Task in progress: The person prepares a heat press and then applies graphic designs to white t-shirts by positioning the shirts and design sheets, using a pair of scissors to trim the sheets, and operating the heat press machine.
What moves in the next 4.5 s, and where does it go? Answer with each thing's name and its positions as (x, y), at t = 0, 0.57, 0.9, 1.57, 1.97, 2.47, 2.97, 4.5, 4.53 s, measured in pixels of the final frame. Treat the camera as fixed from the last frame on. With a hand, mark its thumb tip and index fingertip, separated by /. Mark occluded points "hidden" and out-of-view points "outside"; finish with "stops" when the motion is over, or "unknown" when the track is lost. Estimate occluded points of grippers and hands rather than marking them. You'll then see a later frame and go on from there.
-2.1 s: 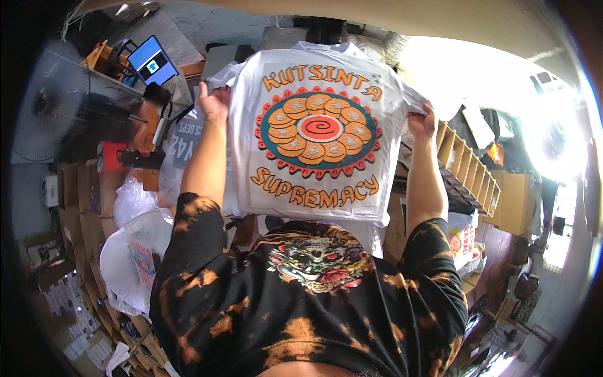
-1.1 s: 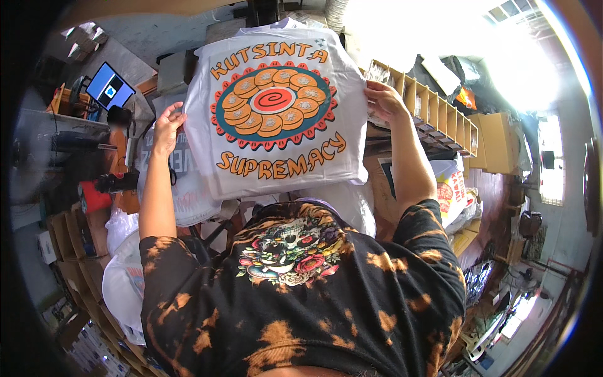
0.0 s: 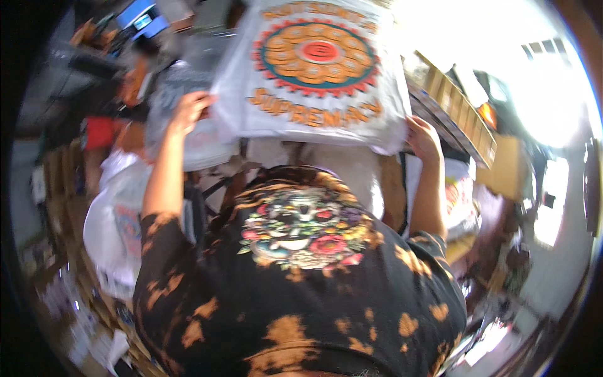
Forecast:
left hand: (214, 96)/(215, 99) (220, 94)/(217, 87) (258, 110)/(254, 98) (257, 108)/(255, 95) (230, 84)/(236, 86) (208, 89)/(211, 87) (218, 96)/(224, 95) (240, 98)/(239, 90) (246, 99)/(245, 92)
right hand: (409, 119)/(403, 118) (402, 113)/(410, 110) (368, 119)/(379, 104) (367, 119)/(377, 106) (401, 106)/(390, 105) (410, 117)/(406, 108) (400, 119)/(393, 114) (392, 117)/(397, 113) (386, 117)/(391, 113)

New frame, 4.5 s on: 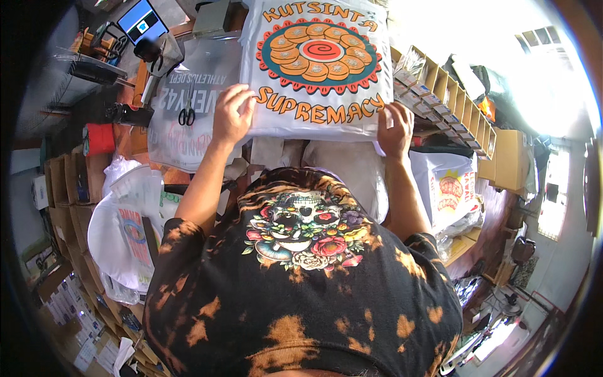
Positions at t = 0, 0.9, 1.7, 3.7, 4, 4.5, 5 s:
white Kutsinta Supremacy t-shirt: (319, 57) (321, 56) (320, 58) (394, 150) stops
red heat press lid with handle: hidden hidden hidden hidden (343, 39) (325, 51) (351, 63)
left hand: (248, 100)/(247, 92) (234, 79)/(244, 84) (226, 76)/(240, 82) unknown
right hand: (387, 113)/(392, 108) (393, 102)/(384, 105) (403, 104)/(390, 106) (537, 68)/(541, 58) unknown

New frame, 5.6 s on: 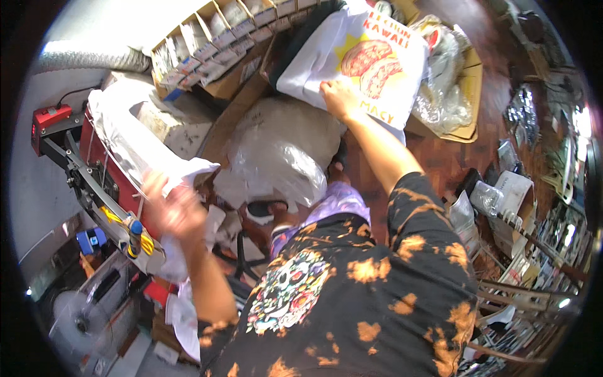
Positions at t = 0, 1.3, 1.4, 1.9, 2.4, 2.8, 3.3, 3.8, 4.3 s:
red heat press lid with handle: (118, 184) (118, 184) (118, 184) (118, 184) (118, 184) (118, 184) (118, 184) (145, 138) (149, 138)
translucent Lechon Kawali transfer film: (371, 66) (479, 83) (462, 90) (302, 170) (297, 157) hidden hidden hidden hidden
left hand: (178, 182)/(175, 168) (307, 119)/(305, 104) (302, 141)/(300, 128) (307, 205)/(306, 194) (299, 174)/(301, 171) (343, 147)/(325, 144) (239, 229)/(240, 226) (181, 194)/(170, 185) (179, 178)/(169, 164)
right hand: (325, 94)/(323, 88) (513, 128)/(516, 125) (488, 136)/(492, 133) (311, 226)/(311, 224) (351, 152)/(354, 150) (369, 159)/(372, 144) (201, 172)/(186, 168) (172, 189)/(168, 179) (187, 189)/(184, 171)

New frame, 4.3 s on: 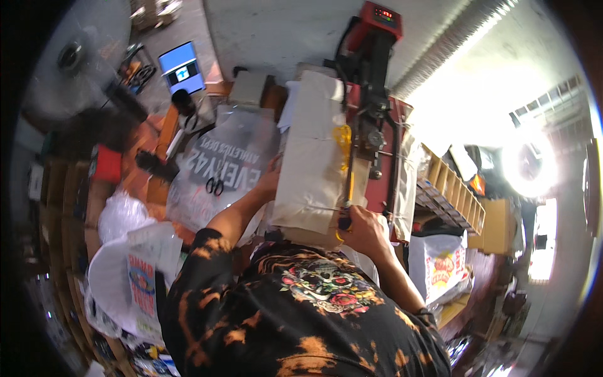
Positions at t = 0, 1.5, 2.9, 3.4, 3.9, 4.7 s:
white Kutsinta Supremacy t-shirt: (424, 265) (424, 265) (424, 265) (424, 265) (356, 166) (439, 197)
red heat press lid with handle: (344, 160) (352, 158) (359, 164) (389, 120) (418, 75) outside
left hand: (291, 186)/(301, 172) (290, 192)/(298, 175) (288, 186)/(290, 172) (252, 210)/(251, 203) (268, 220)/(272, 219) (181, 42)/(207, 8)
right hand: (342, 228)/(353, 219) (338, 237)/(347, 229) (401, 229)/(417, 214) unknown

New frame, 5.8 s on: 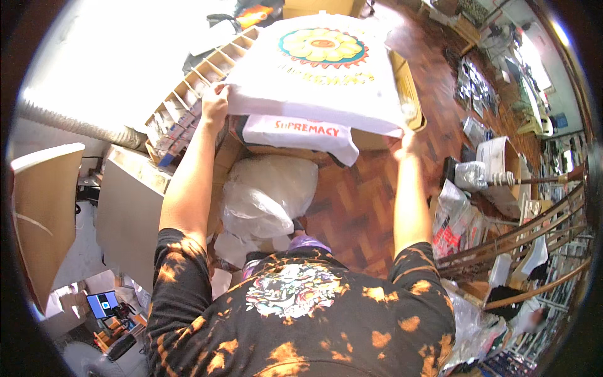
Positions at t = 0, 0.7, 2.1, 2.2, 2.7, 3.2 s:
white Kutsinta Supremacy t-shirt: (318, 57) (301, 101) hidden hidden hidden hidden
folded black t-shirt: (208, 376) (208, 376) outside outside outside outside
Sinigang design transfer sheet: outside outside outside outside (220, 368) (220, 368)
left hand: (231, 86)/(235, 84) (232, 301)/(232, 299) outside outside (207, 364)/(204, 355) (199, 360)/(194, 359)
right hand: (403, 121)/(396, 118) (310, 235)/(316, 232) (207, 356)/(209, 353) (197, 362)/(199, 361) (173, 348)/(169, 349) (179, 322)/(168, 320)

